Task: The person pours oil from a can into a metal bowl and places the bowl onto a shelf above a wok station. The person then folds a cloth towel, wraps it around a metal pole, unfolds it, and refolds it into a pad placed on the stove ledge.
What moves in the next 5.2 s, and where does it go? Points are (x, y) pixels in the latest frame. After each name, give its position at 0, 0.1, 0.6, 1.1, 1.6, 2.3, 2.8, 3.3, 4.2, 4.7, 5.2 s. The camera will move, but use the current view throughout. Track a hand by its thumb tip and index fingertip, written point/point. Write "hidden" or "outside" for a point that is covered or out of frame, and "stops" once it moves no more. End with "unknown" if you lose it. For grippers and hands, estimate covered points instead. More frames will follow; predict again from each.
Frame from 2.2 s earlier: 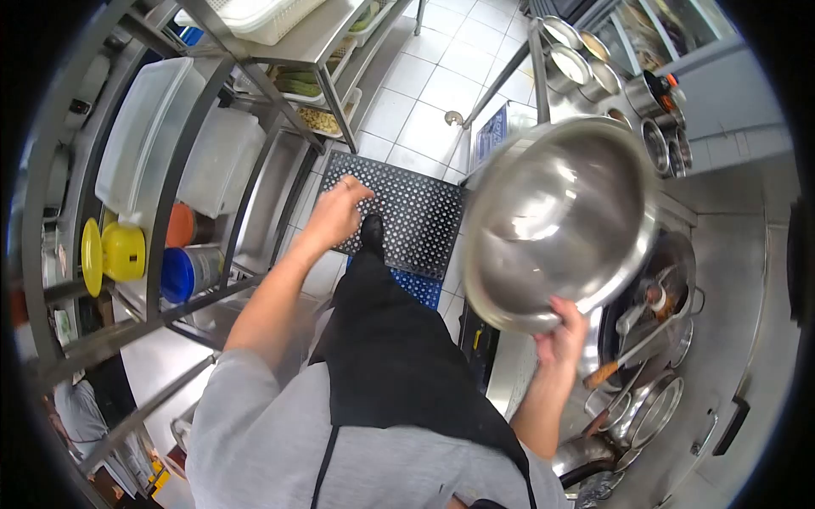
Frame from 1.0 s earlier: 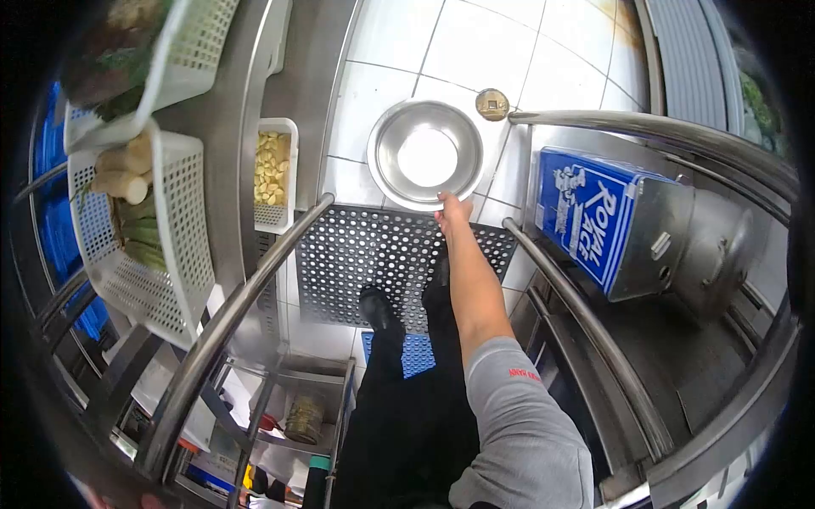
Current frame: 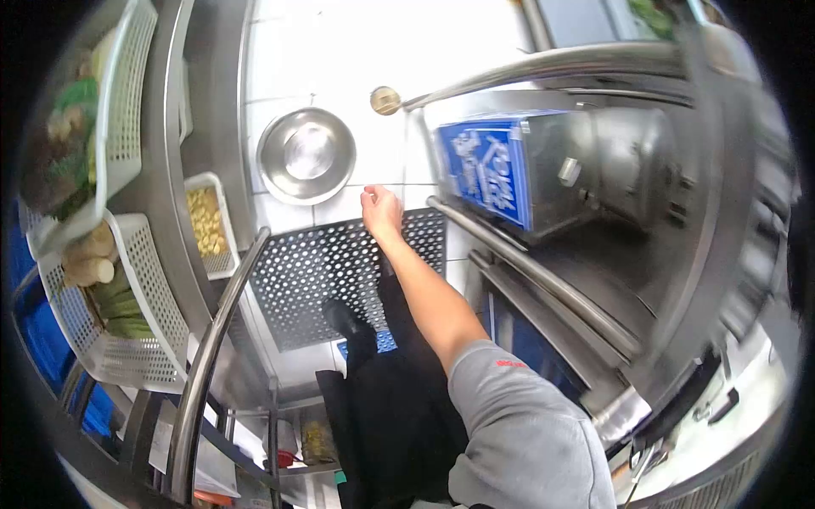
blue Royal Ace oil can: (516, 172) (516, 172) (515, 170) (517, 172) (493, 176) (411, 247) (347, 333) (349, 323) (328, 270) stops
left hand: outside outside outside/(154, 504) outside/(156, 507) outside/(153, 508) outside (316, 346)/(328, 338) (329, 324)/(338, 314) (330, 346)/(338, 340) (329, 354)/(335, 357) (332, 357)/(338, 357)
right hand: (365, 192)/(369, 188) (419, 168)/(419, 165) (564, 152)/(575, 167) (568, 158)/(561, 153) (534, 151)/(538, 159) (418, 258)/(415, 262) (341, 413)/(356, 412) (330, 368)/(344, 369) (297, 272)/(308, 273) (299, 265)/(310, 266) (301, 260)/(310, 259)

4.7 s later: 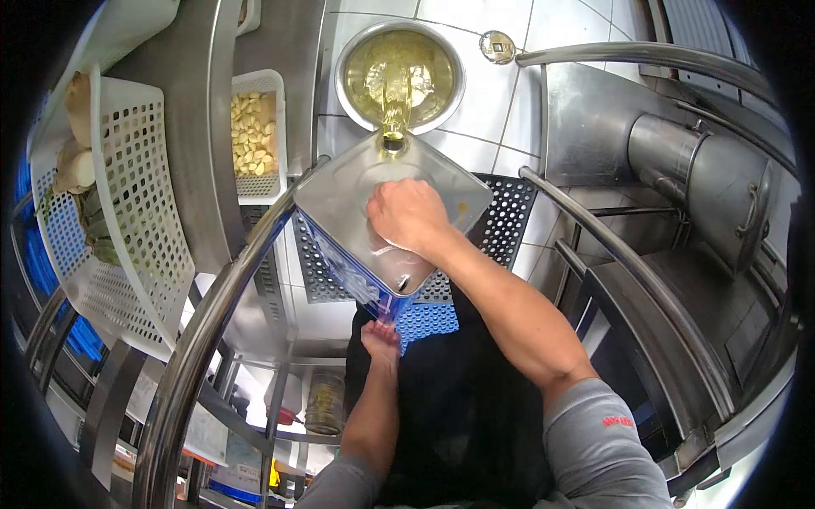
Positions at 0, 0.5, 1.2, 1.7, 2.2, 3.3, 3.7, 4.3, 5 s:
left hand: (370, 320)/(376, 325) (373, 324)/(380, 326) (377, 325)/(386, 327) (378, 327)/(388, 327) (382, 329)/(396, 325) stops
right hand: (375, 204)/(387, 209) (378, 198)/(388, 201) (382, 187)/(392, 190) (385, 182)/(398, 185) (386, 178)/(398, 181) (387, 177)/(399, 178) (386, 179)/(399, 180) (385, 178)/(398, 180) (382, 191)/(400, 193)

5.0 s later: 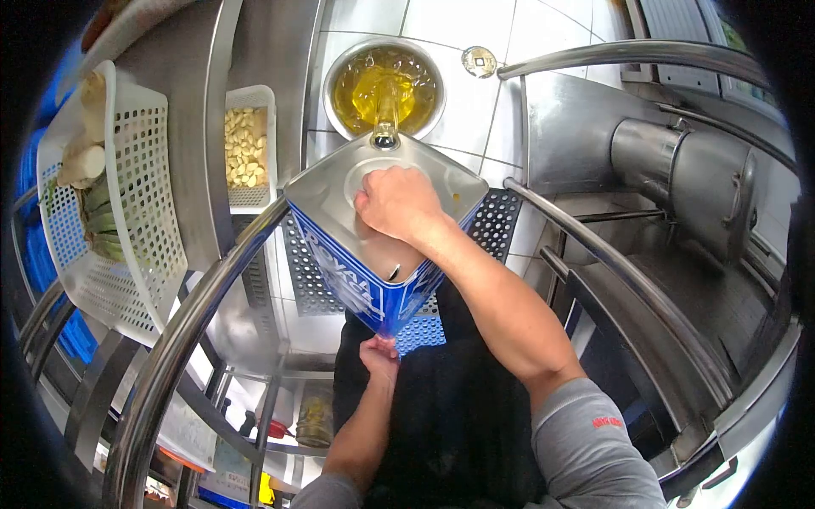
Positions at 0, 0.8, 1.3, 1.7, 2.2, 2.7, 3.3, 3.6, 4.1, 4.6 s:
wide steel mixing bowl: (383, 92) (383, 92) (383, 92) (383, 92) (383, 92) (383, 92) (383, 95) (389, 108) (438, 220) hidden
blue Royal Ace oil can: (385, 232) (410, 263) (539, 210) (584, 169) (617, 175) (622, 168) stops
left hand: (372, 337)/(378, 338) (366, 279)/(386, 264) (419, 316)/(451, 282) (555, 229)/(528, 181) (625, 184)/(600, 140) (414, 149)/(406, 140) (327, 112)/(322, 104) (329, 125)/(323, 116) (295, 254)/(292, 221) unknown
right hand: (362, 195)/(380, 199) (404, 311)/(427, 323) (573, 221)/(565, 262) (641, 168)/(630, 179) (670, 219)/(681, 210) (471, 189)/(471, 190) (437, 106)/(440, 94) (444, 121)/(446, 108) (538, 272)/(552, 246) unknown

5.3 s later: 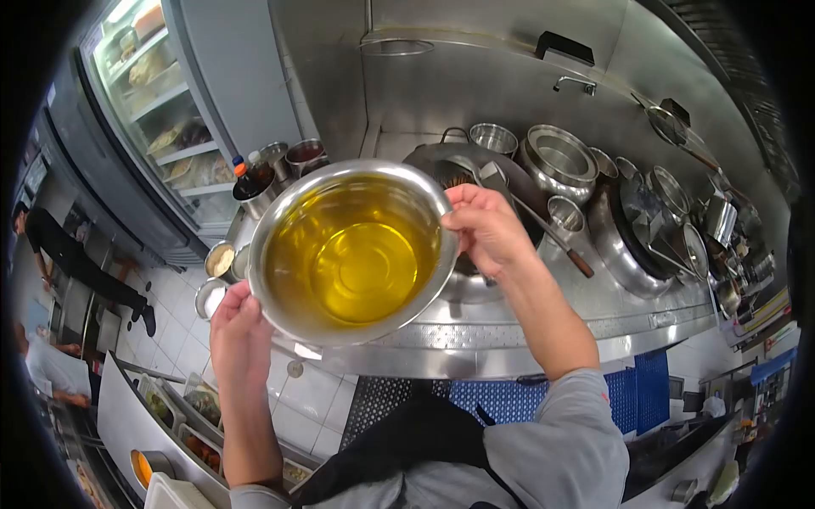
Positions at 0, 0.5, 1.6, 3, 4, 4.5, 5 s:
wide steel mixing bowl: (353, 253) (423, 84) (401, 29) (397, 60) stops
long steel ladle with wooden handle: (497, 182) (497, 182) (497, 182) (497, 182) (497, 182) (499, 208) (485, 77)
left hand: (249, 297)/(257, 279) (349, 78)/(349, 71) (366, 10)/outside (375, 34)/(369, 40) (383, 58)/(382, 58) (392, 59)/(393, 61) (389, 53)/(392, 55)
right hand: (443, 214)/(442, 202) (496, 60)/(501, 59) (440, 11)/(442, 12) (433, 50)/(436, 50) (531, 227)/(531, 226) (528, 270)/(536, 266) (501, 123)/(505, 111)

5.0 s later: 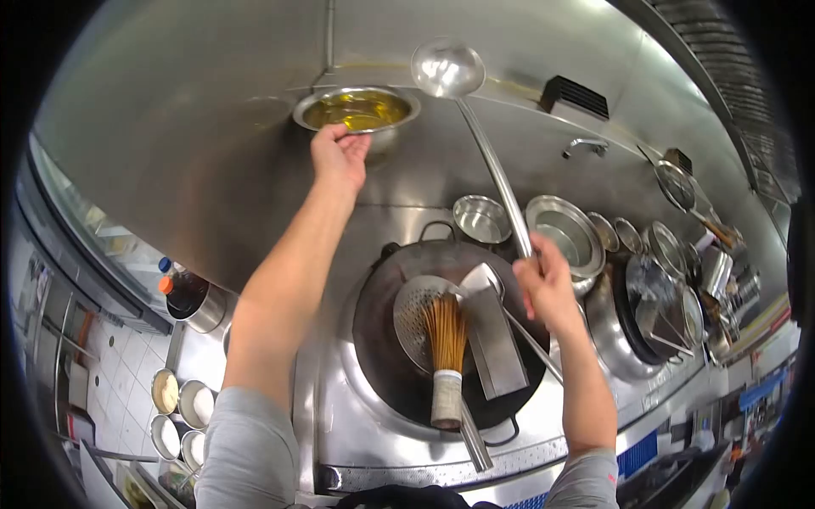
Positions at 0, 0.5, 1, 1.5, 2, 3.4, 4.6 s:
long steel ladle with wooden handle: (490, 165) (402, 80) (436, 88) (513, 288) (494, 361) (484, 395) (484, 395)
left hand: (341, 124)/(347, 124) (337, 119)/(346, 120) (331, 130)/(342, 130) (336, 152)/(341, 155) (323, 417)/(339, 390) outside (646, 456)/(646, 449)
right hand: (517, 268)/(522, 239) (411, 91)/(410, 93) (449, 119)/(455, 114) (544, 399)/(555, 391) (528, 433)/(536, 414) outside (631, 508)/(630, 503)

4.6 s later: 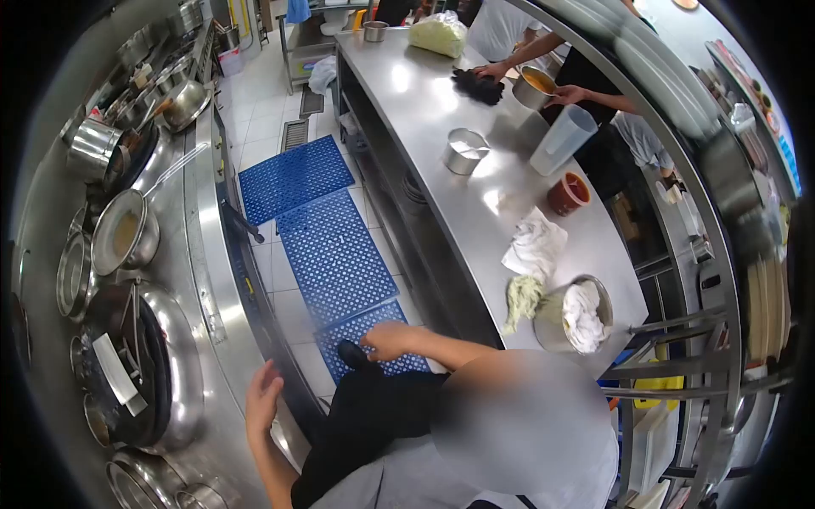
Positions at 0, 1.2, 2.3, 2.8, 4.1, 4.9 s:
deep steel mixing bowl: (186, 106) (186, 106) (127, 166) outside hidden hidden
left hand: (279, 380)/(271, 362) (199, 227)/(199, 239) (323, 400)/(318, 403) outside unknown
right hand: (371, 358)/(365, 345) (188, 122)/(179, 132) (145, 110)/(143, 123) outside outside outside

